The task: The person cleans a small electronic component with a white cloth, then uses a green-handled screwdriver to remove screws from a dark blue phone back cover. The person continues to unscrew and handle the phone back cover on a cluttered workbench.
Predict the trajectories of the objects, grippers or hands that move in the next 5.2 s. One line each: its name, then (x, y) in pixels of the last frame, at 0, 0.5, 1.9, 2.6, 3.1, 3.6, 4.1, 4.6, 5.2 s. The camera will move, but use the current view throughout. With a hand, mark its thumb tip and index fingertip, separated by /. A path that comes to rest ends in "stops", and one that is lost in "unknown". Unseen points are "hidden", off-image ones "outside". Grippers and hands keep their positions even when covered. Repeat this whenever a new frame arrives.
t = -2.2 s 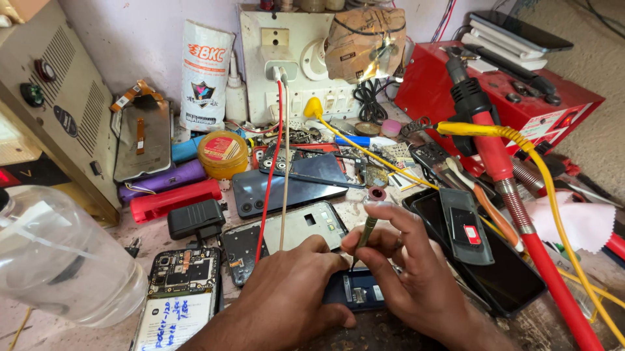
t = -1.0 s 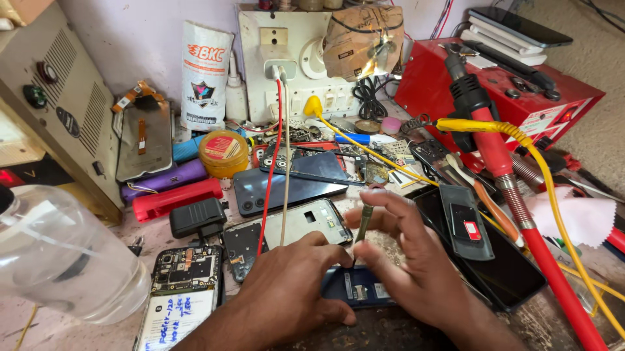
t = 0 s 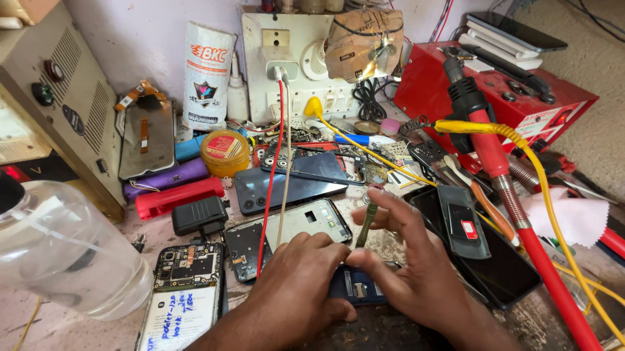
green-handled screwdriver: (364, 230) (390, 247) (375, 266) (379, 263) (383, 272) (378, 259) (375, 262) (389, 259) (384, 271)
left hand: (351, 322)/(352, 257) (352, 325)/(354, 265) (354, 316)/(344, 268) (349, 322)/(343, 277) stops
right hand: (360, 255)/(377, 199) (380, 275)/(403, 211) (361, 292)/(380, 241) (374, 292)/(389, 239) (378, 289)/(390, 241) (374, 284)/(385, 233) (377, 287)/(386, 234) (378, 288)/(400, 228) (377, 292)/(394, 237)

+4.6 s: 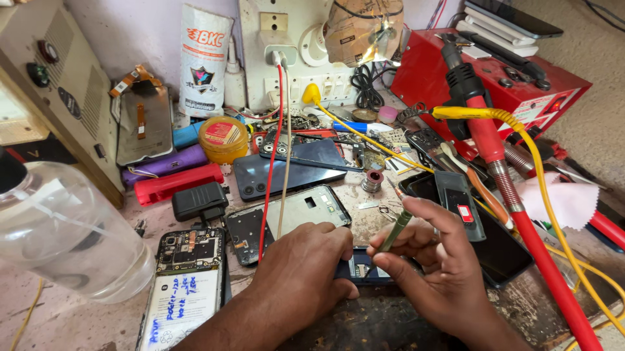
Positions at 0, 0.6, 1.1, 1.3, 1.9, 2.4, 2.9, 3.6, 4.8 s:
green-handled screwdriver: (392, 237) (386, 249) (386, 243) (406, 213) (356, 205) (336, 210) (348, 209) (350, 217) (355, 211)
dark blue keypad phone: (359, 267) (358, 265) (356, 268) (378, 263) (372, 266) (361, 261) (364, 265) (366, 273) (381, 277)
left hand: (354, 301)/(346, 257) (347, 299)/(346, 258) (337, 300)/(346, 266) (361, 295)/(351, 215) (354, 296)/(320, 202) (351, 292)/(319, 199) (354, 293)/(328, 208) (357, 287)/(331, 233) (355, 290)/(331, 235)
right hand: (380, 265)/(403, 207) (379, 269)/(397, 215) (377, 264)/(399, 204) (394, 240)/(426, 184) (349, 225)/(364, 169) (333, 232)/(340, 177) (344, 232)/(355, 179) (342, 236)/(351, 184) (353, 234)/(365, 180)

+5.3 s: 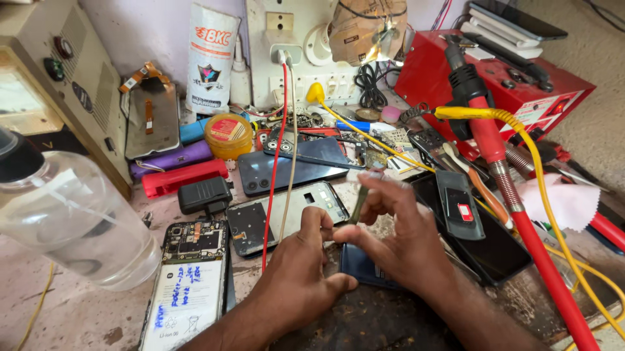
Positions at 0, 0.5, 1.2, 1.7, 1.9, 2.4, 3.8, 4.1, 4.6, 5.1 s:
green-handled screwdriver: (355, 211) (357, 209) (360, 204) (355, 205) (359, 208) (354, 207) (360, 243) (361, 247) (364, 234) (366, 219)
dark blue keypad phone: (376, 268) (371, 267) (378, 268) (376, 264) (381, 265) (367, 263) (382, 255) (379, 266) (352, 271) (365, 268)
left hand: (353, 285)/(326, 230) (357, 284)/(327, 228) (357, 289)/(329, 224) (358, 290)/(329, 217) (357, 292)/(332, 216) (354, 290)/(331, 216) (346, 278)/(348, 248) (346, 285)/(348, 254) (345, 286)/(350, 265) (346, 287)/(345, 260)
right hand: (346, 231)/(366, 176) (347, 228)/(365, 173) (351, 222)/(369, 168) (354, 225)/(363, 176) (356, 222)/(366, 169) (349, 228)/(364, 172) (346, 269)/(372, 210) (354, 269)/(367, 218) (385, 224)/(367, 226) (357, 229)/(343, 215)

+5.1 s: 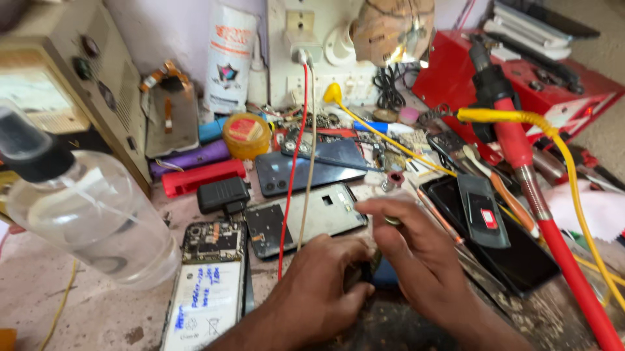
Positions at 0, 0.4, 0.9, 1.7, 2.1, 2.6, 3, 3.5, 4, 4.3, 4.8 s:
green-handled screwdriver: (393, 222) (385, 236) (383, 251) (380, 250) (378, 250) (388, 236) (394, 237) (398, 227) (400, 233) (395, 236) (394, 237)
dark blue keypad phone: (387, 272) (398, 267) (404, 274) (440, 266) (396, 264) (406, 260) (408, 261) (371, 232) (375, 228) (369, 232) (370, 231)
left hand: (367, 290)/(366, 263) (368, 291)/(370, 263) (369, 288)/(363, 270) (371, 276)/(369, 265) (368, 284)/(376, 258) (383, 290)/(374, 248) (390, 259)/(389, 257) (391, 261)/(394, 247) (386, 260)/(388, 258) (395, 266)/(389, 257) (396, 270)/(388, 262)
right hand: (383, 232)/(368, 217) (373, 251)/(404, 212) (369, 276)/(398, 223) (379, 251)/(373, 250) (366, 265)/(379, 229) (379, 253)/(396, 211) (388, 248)/(404, 220) (390, 242)/(403, 215) (387, 248)/(402, 219) (390, 253)/(401, 222) (388, 259)/(400, 224)

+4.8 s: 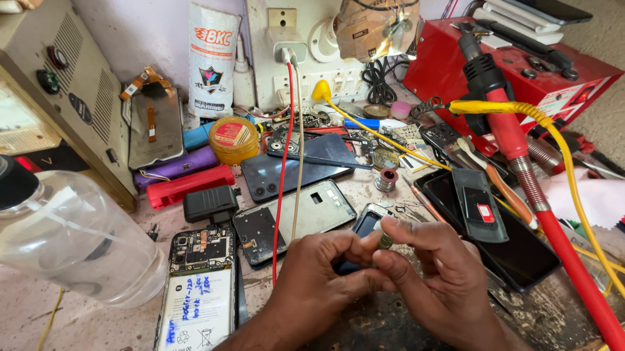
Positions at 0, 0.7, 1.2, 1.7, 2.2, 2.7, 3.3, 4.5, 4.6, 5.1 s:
green-handled screwdriver: (385, 243) (392, 245) (386, 251) (422, 271) (414, 255) (390, 261) (378, 260) (376, 272) (387, 267) (374, 256)
dark blue keypad phone: (361, 237) (364, 239) (391, 260) (392, 264) (405, 283) (402, 284) (397, 288) (400, 292) (402, 287) (395, 290)
left hand: (389, 277)/(381, 268) (380, 275)/(382, 269) (396, 299)/(397, 293) outside/(374, 241) (375, 310)/(367, 221) (374, 316)/(347, 220) (360, 305)/(344, 227) (367, 309)/(343, 224) stops
right hand: (380, 266)/(390, 230) (384, 265)/(397, 231) (372, 275)/(385, 231) (403, 293)/(435, 241) (410, 269)/(442, 223) (381, 279)/(404, 231) (375, 292)/(392, 238) (379, 298)/(389, 250) (380, 293)/(393, 244) (377, 283)/(385, 228)

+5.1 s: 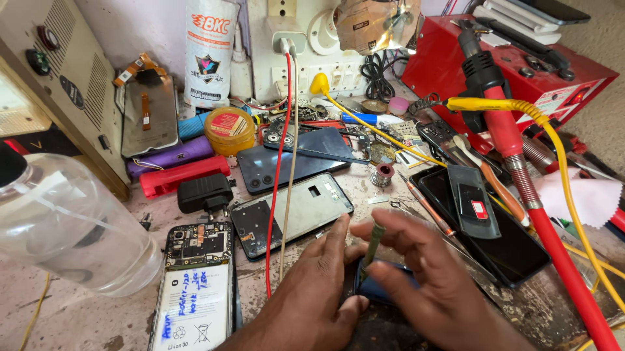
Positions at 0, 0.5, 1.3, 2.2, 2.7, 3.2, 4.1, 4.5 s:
green-handled screwdriver: (371, 249) (378, 242) (436, 226) (437, 245) (435, 252) (454, 253) (451, 210) (384, 239)
dark blue keypad phone: (391, 283) (393, 288) (407, 290) (386, 256) (387, 253) (400, 251) (371, 215) (336, 185)
left hand: (363, 302)/(344, 213) (362, 304)/(340, 216) (364, 308)/(341, 214) (348, 254)/(344, 219) (342, 245)/(339, 210) (325, 246)/(328, 207) (352, 230)/(349, 206) (323, 206)/(316, 194)
right hand: (373, 275)/(383, 221) (372, 272)/(387, 206) (435, 256)/(472, 193) (417, 257)/(423, 244) (407, 283)/(421, 233) (427, 277)/(442, 237) (444, 219)/(425, 223) (371, 252)/(378, 244)

